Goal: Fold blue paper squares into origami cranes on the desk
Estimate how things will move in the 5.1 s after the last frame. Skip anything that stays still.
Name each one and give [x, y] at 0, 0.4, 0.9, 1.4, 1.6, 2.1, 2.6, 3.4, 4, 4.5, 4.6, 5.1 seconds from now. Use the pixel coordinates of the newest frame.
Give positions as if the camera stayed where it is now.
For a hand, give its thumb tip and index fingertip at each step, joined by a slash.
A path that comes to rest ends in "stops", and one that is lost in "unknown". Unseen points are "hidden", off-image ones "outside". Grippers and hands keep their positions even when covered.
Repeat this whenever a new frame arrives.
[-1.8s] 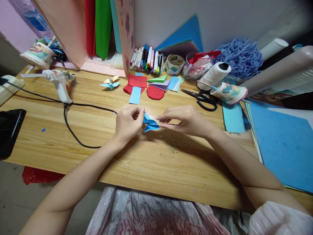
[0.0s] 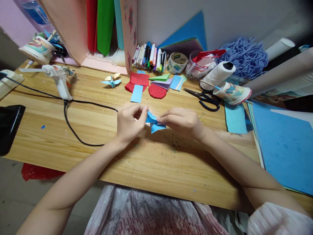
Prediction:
partly folded blue origami paper: [155, 123] [155, 121] [157, 127] [158, 128] [160, 128] [160, 131] [161, 131] [160, 133] [157, 117] [153, 112] stops
left hand: [149, 109]/[147, 116] [148, 108]/[147, 115] [152, 113]/[151, 119] [156, 118]/[157, 120] [159, 119]/[160, 121] [161, 123]/[162, 125] [160, 125]/[162, 125] [159, 126]/[159, 130] [149, 113]/[148, 117] [150, 114]/[150, 109] [152, 113]/[150, 113] [152, 118]/[151, 120]
right hand: [162, 123]/[159, 124] [160, 125]/[156, 119] [163, 126]/[159, 127] [158, 125]/[159, 123] [158, 124]/[161, 123] [161, 121]/[165, 124] [161, 120]/[167, 126] [162, 121]/[164, 127] [166, 112]/[160, 114] [159, 119]/[154, 122] [160, 118]/[156, 123] [159, 124]/[153, 125]

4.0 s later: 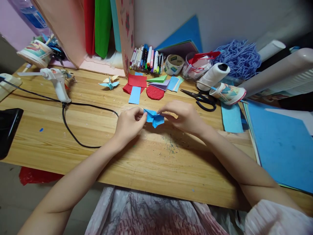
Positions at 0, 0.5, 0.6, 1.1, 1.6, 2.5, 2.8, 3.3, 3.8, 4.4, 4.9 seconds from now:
partly folded blue origami paper: [155, 118] [151, 113] [151, 113] [151, 113] [152, 112] [156, 110] [157, 112] [158, 112] [159, 111] [157, 106] [157, 102]
left hand: [147, 114]/[146, 118] [148, 115]/[148, 111] [149, 114]/[148, 114] [150, 119]/[149, 121] [155, 119]/[152, 123] [158, 121]/[157, 119] [156, 118]/[155, 116] [153, 115]/[154, 113] [152, 115]/[154, 118] [152, 114]/[151, 120] [154, 113]/[156, 121]
right hand: [163, 114]/[158, 115] [157, 120]/[152, 123] [158, 119]/[154, 124] [157, 125]/[151, 126] [156, 127]/[151, 127] [155, 121]/[154, 121] [154, 119]/[154, 119] [155, 118]/[155, 118] [156, 116]/[154, 116] [158, 114]/[157, 112] [155, 111]/[156, 120]

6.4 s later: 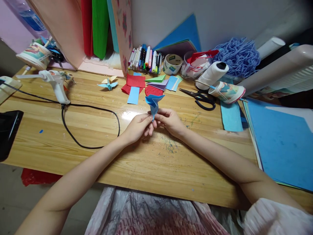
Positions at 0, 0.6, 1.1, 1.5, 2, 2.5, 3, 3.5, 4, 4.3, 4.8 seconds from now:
partly folded blue origami paper: [154, 105] [159, 105] [158, 106] [155, 107] [156, 104] [157, 104] [146, 108] [139, 109] [138, 109] [139, 109] [141, 108]
left hand: [156, 116]/[155, 126] [157, 115]/[156, 126] [154, 118]/[154, 128] [152, 121]/[152, 123] [153, 118]/[154, 127] [155, 118]/[153, 128] [155, 116]/[151, 116] [149, 112]/[149, 113] [148, 114]/[149, 115] [149, 115]/[149, 116] [152, 114]/[151, 114]
right hand: [153, 116]/[152, 118] [155, 114]/[150, 114] [154, 114]/[149, 115] [153, 113]/[149, 117] [153, 112]/[147, 113] [154, 113]/[154, 119] [150, 116]/[153, 124] [155, 116]/[153, 115] [157, 120]/[152, 116] stops

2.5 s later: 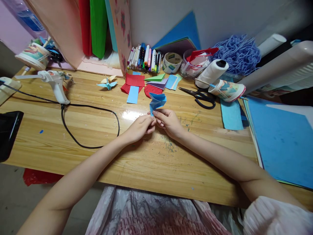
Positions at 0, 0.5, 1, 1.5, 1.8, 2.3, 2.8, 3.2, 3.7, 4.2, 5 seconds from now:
partly folded blue origami paper: [156, 103] [145, 107] [138, 108] [138, 108] [138, 109] [140, 107] [138, 109] [140, 113] [147, 118] [150, 115] [149, 119]
left hand: [155, 117]/[152, 127] [154, 115]/[150, 115] [148, 112]/[148, 112] [147, 113]/[149, 114] [148, 114]/[148, 115] [152, 113]/[150, 113] [154, 113]/[151, 118] [155, 118]/[152, 122] [161, 125]/[154, 129] [144, 108]/[143, 104] [147, 115]/[150, 115]
right hand: [153, 112]/[153, 118] [149, 116]/[153, 123] [154, 115]/[152, 114] [156, 119]/[152, 116] [157, 120]/[152, 116] [156, 119]/[151, 116] [153, 122]/[149, 119] [154, 116]/[152, 115] [151, 121]/[154, 122] [152, 118]/[155, 119] [149, 120]/[154, 121]

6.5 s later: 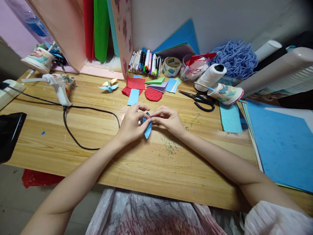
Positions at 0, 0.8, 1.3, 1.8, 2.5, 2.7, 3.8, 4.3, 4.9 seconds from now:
partly folded blue origami paper: [148, 126] [149, 120] [149, 123] [148, 122] [148, 120] [149, 119] [150, 117] [150, 118] [152, 113]
left hand: [150, 120]/[151, 120] [156, 124]/[157, 122] [154, 123]/[154, 124] [152, 123]/[155, 123] [151, 120]/[152, 122] [151, 120]/[152, 122] [151, 118]/[153, 119] [150, 117]/[152, 121] [156, 131]/[150, 97]
right hand: [151, 120]/[152, 118] [154, 119]/[154, 121] [154, 121]/[154, 122] [154, 122]/[153, 121] [155, 121]/[154, 120] [156, 119]/[155, 121] [154, 123]/[149, 122] [154, 122]/[148, 125] [160, 109]/[158, 109]

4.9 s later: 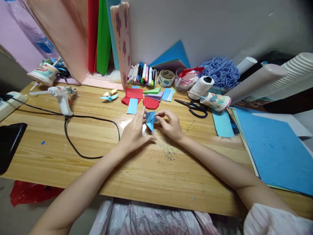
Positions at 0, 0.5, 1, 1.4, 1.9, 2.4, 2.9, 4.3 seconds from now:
partly folded blue origami paper: [151, 121] [147, 122] [147, 123] [151, 128] stops
left hand: [155, 138]/[148, 107] [151, 127]/[147, 115] [154, 127]/[152, 124] [154, 127]/[154, 131] [150, 124]/[151, 129] [153, 124]/[155, 129] [154, 126]/[157, 129] [158, 128]/[154, 130]
right hand: [157, 117]/[155, 117] [154, 122]/[152, 122] [152, 124]/[152, 119] [152, 124]/[152, 123] [151, 124]/[151, 123] [152, 124]/[151, 123] [153, 124]/[151, 126] [152, 127]/[159, 136]

